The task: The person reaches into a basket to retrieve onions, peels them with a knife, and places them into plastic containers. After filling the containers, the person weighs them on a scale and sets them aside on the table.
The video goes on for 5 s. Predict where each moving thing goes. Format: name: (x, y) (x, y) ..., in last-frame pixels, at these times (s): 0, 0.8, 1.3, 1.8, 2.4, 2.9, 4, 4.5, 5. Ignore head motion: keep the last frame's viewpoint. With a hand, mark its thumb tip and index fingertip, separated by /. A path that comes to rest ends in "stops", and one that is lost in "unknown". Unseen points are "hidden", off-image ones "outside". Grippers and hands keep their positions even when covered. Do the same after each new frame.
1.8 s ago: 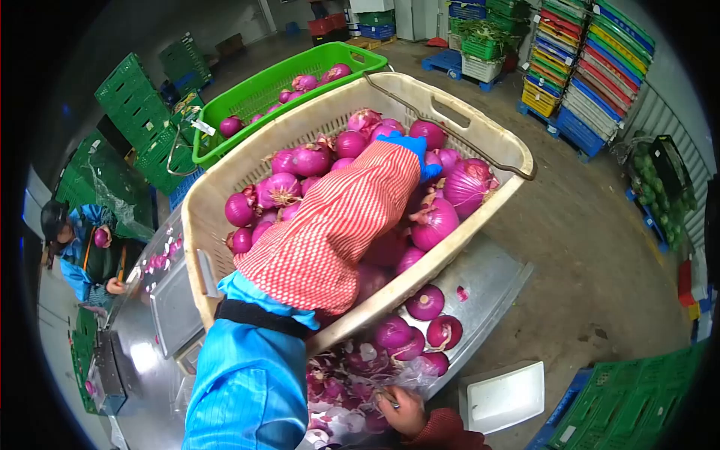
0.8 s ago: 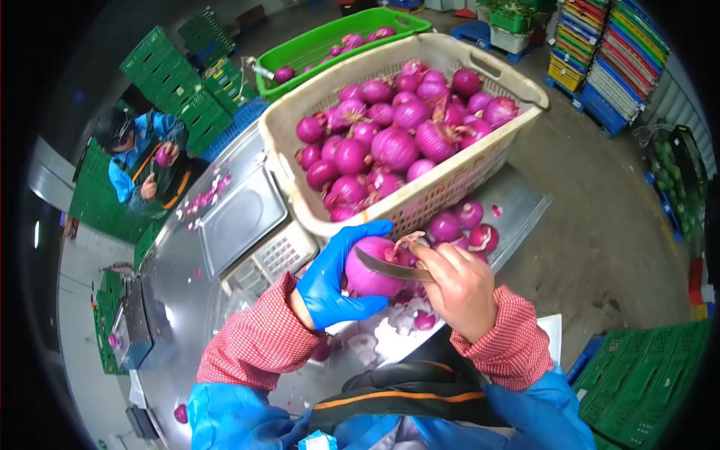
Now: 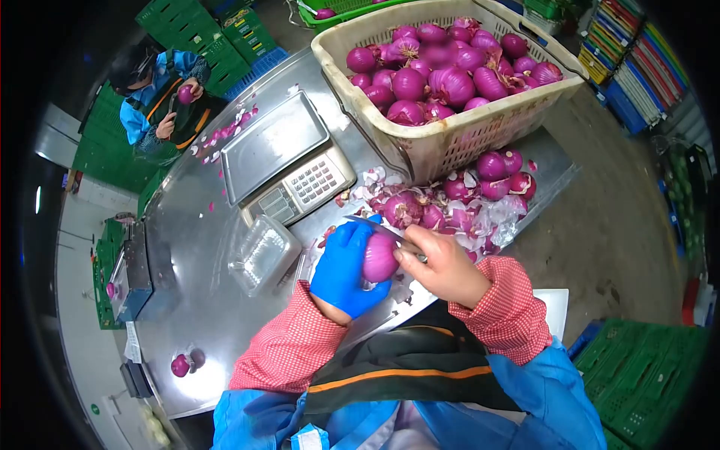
curved peeling knife: (390, 236) (418, 227) (441, 214) (410, 240) (374, 258) (351, 270) (310, 276) stops
pale purple onion: (375, 258) (387, 240) (393, 269) (405, 268) (318, 271) (326, 274) (326, 274) (171, 288) (181, 288)
small dark red onion: hidden hidden hidden (352, 285) (326, 293) (176, 299) stops
pale purple onion: hidden hidden hidden hidden hidden (346, 287) (346, 287) (163, 275) (180, 270)
clear plastic tray: hidden hidden hidden (329, 285) (322, 293) (313, 296) (157, 293) (169, 284) (183, 279)
left hand: (388, 278)/(379, 222) (393, 251)/(380, 213) (394, 288)/(414, 235) (330, 263)/(334, 252) (308, 300)/(296, 285) (303, 288)/(302, 283) (261, 276)/(253, 260) (185, 266)/(174, 267) (191, 276)/(189, 278)
right hand: (395, 261)/(398, 249) (424, 241)/(425, 227) (449, 222)/(443, 206) (401, 275)/(400, 247) (318, 290)/(310, 262) (353, 283)/(359, 265) (312, 294)/(317, 294) (320, 295)/(322, 294) (315, 288)/(316, 289)

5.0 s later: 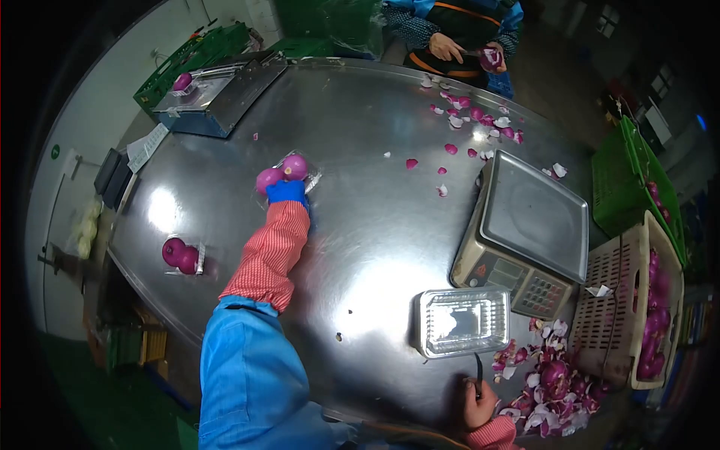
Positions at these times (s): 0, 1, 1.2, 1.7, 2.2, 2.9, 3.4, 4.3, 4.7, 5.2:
curved peeling knife: (479, 375) (472, 399) (480, 409) (502, 429) (541, 421) (565, 426) (596, 427) (562, 444) (568, 415) (572, 427)
clear plastic tray: (289, 183) (275, 192) stops
clear plastic tray: hidden hidden hidden (485, 330) (486, 397) stops
large red onion: hidden hidden hidden hidden hidden hidden (672, 372) outside outside (601, 445)
left hand: (299, 189)/(292, 184) (455, 358)/(450, 344) (458, 354)/(446, 346) (487, 363)/(482, 360) (580, 400)/(609, 379) (628, 329)/(639, 300) (676, 364)/(678, 343) (566, 424)/(564, 412) (574, 444)/(575, 423) (584, 447)/(589, 400)
right hand: (470, 386)/(467, 385) (467, 408)/(468, 404) (473, 417)/(473, 413) (497, 431)/(499, 427) (539, 424)/(537, 418) (564, 427)/(564, 424) (591, 428)/(595, 420) outside/(576, 440) (564, 425)/(574, 415) (570, 434)/(584, 423)

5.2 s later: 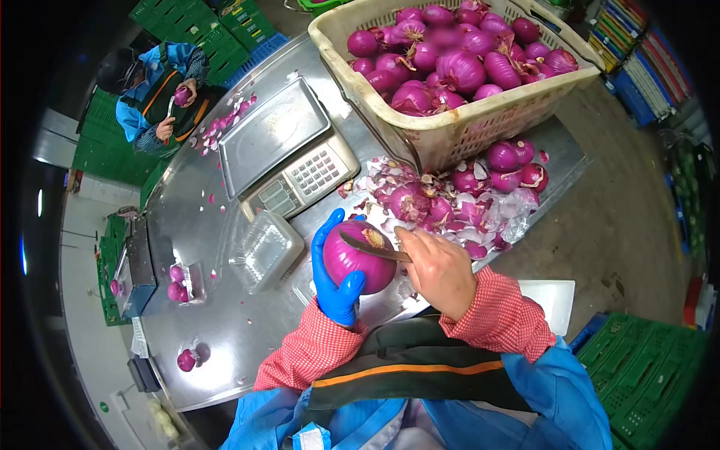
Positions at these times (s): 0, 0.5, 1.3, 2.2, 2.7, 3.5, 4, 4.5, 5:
curved peeling knife: (379, 251) (384, 240) (381, 264) (393, 240) (390, 247) (446, 222) (477, 213) (499, 214) (488, 168)
large red onion: (360, 258) (372, 241) (375, 270) (372, 257) (322, 287) (313, 291) stops
medium red onion: hidden hidden hidden hidden hidden (494, 30) (489, 35) (490, 21) (492, 132)
left hand: (361, 274)/(339, 217) (359, 228)/(362, 209) (367, 291)/(367, 234) (381, 277)/(348, 222) (327, 300)/(307, 260) (399, 66)/(401, 42) (483, 48)/(468, 25) (502, 33)/(473, 15) (482, 187)/(467, 107)
right hand: (408, 256)/(401, 233) (394, 259)/(398, 211) (419, 254)/(409, 240) (422, 252)/(417, 227) (395, 265)/(394, 251) (446, 230)/(445, 226) (471, 212)/(468, 211) (491, 210)/(487, 207) (511, 166)/(515, 136)

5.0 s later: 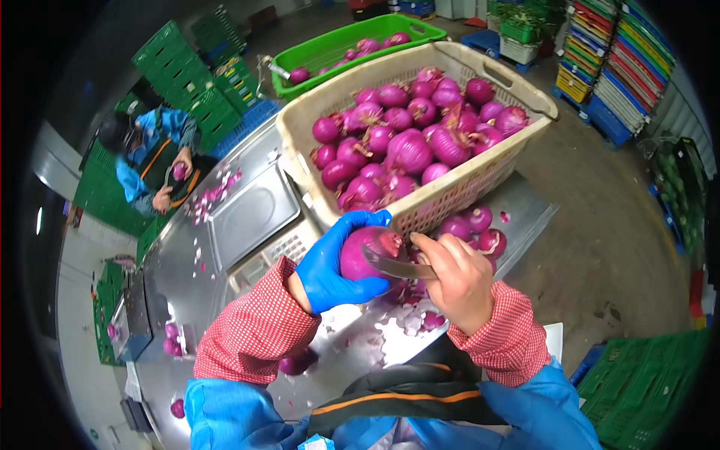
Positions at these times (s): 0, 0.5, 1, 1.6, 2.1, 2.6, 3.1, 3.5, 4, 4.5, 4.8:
curved peeling knife: (399, 268) (349, 322) (365, 304) (337, 321) (375, 294) (363, 290) (324, 335) (311, 342) (287, 349) (307, 340) (319, 330)
large red onion: (296, 359) (296, 359) (296, 359) (296, 359) (296, 359) (296, 359) (291, 359) (293, 364) (290, 371) (287, 371) (297, 368)
medium red onion: (371, 256) (321, 345) (333, 330) (326, 331) (327, 326) (347, 326) (308, 348) (296, 352) (298, 352) (299, 353) (311, 348)
left hand: (385, 289)/(379, 217) (341, 362)/(333, 310) (348, 349)/(313, 298) (336, 347)/(326, 304) (332, 342)/(326, 291) (328, 335)/(312, 300) (275, 351)/(278, 343) (279, 355)/(283, 351) (280, 363)/(283, 357) (272, 360)/(265, 348) (300, 362)/(292, 344)
right hand: (424, 261)/(422, 237) (379, 320)/(363, 302) (362, 314)/(345, 309) (365, 319)/(351, 303) (387, 297)/(381, 280) (350, 327)/(351, 299) (317, 344)/(325, 329) (306, 351)/(306, 334) (298, 347)/(298, 339) (301, 354)/(303, 332) (320, 344)/(323, 327)

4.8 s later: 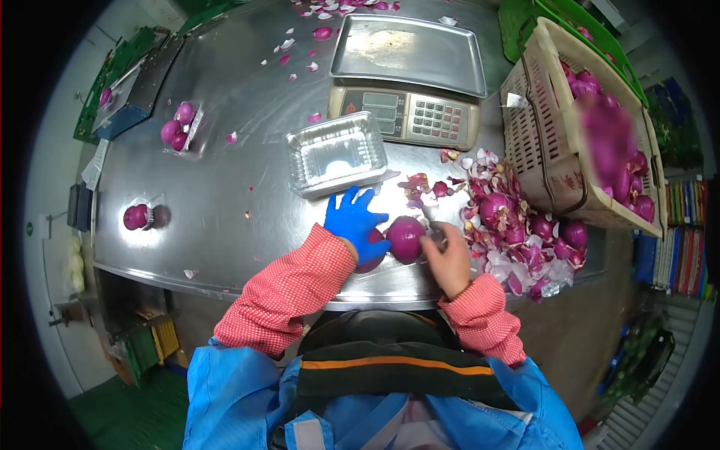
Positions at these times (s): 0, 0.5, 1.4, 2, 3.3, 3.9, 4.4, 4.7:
curved peeling knife: (432, 225) (451, 243) (440, 230) (459, 189) (415, 224) (399, 217) (442, 232) (476, 227)
clear plastic tray: (388, 245) (384, 242) (387, 249) (385, 247) (238, 216) (196, 152) stops
large red onion: (367, 250) (365, 250) (363, 252) (363, 250) (229, 225) (189, 164) stops
medium red onion: (406, 238) (408, 240) (408, 240) (406, 239) (254, 196) (192, 135) stops
clear plastic tray: hidden hidden hidden hidden hidden hidden (339, 140) (398, 168)
left hand: (381, 246)/(380, 218) (375, 223)/(366, 219) (352, 209)/(349, 198) (342, 229)/(347, 222) (206, 215)/(207, 216) (324, 190)/(320, 175) (338, 169)/(323, 163) (393, 196)/(375, 197)
right hand: (423, 241)/(436, 224) (443, 256)/(445, 258) (431, 247)/(437, 246) (442, 207)/(445, 209) (397, 238)/(401, 251) (383, 234)/(387, 237) (426, 248)/(427, 249) (455, 239)/(448, 238)

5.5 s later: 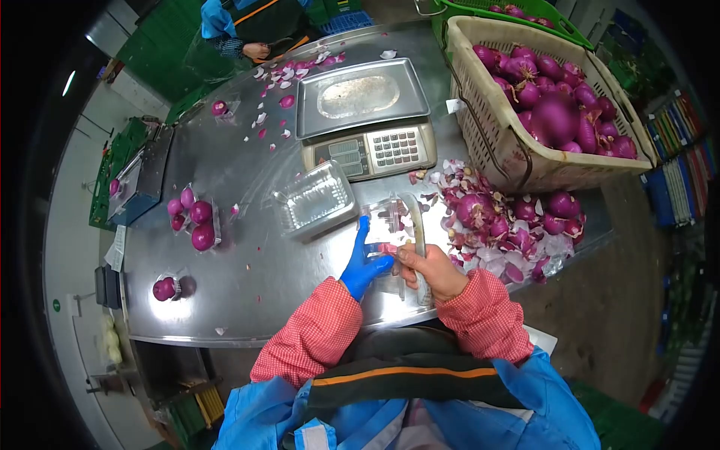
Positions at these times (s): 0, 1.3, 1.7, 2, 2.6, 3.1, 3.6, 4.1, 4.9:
curved peeling knife: (420, 242) (427, 263) (475, 245) (500, 243) (510, 243) (577, 225) (491, 246) (513, 246) (513, 239)
clear plastic tray: (391, 242) (351, 276) stops
very large red onion: (556, 118) (556, 118) (556, 118) (554, 114) (554, 111) (587, 112) (475, 252) (471, 240) (475, 238)
left hand: (389, 260)/(365, 222) (313, 172)/(312, 147) (567, 120)/(546, 75) (573, 127)/(558, 113) (570, 114)/(554, 98) (579, 82)/(582, 87) (475, 255)/(481, 206) (484, 262)/(463, 188) (491, 251)/(461, 189)
right hand: (399, 253)/(391, 266) (428, 278)/(419, 282) (475, 263)/(463, 264) (495, 261)/(489, 260) (502, 263)/(496, 263) (566, 236)/(554, 230) (522, 248)/(524, 233) (509, 264)/(506, 237) (521, 260)/(530, 237)

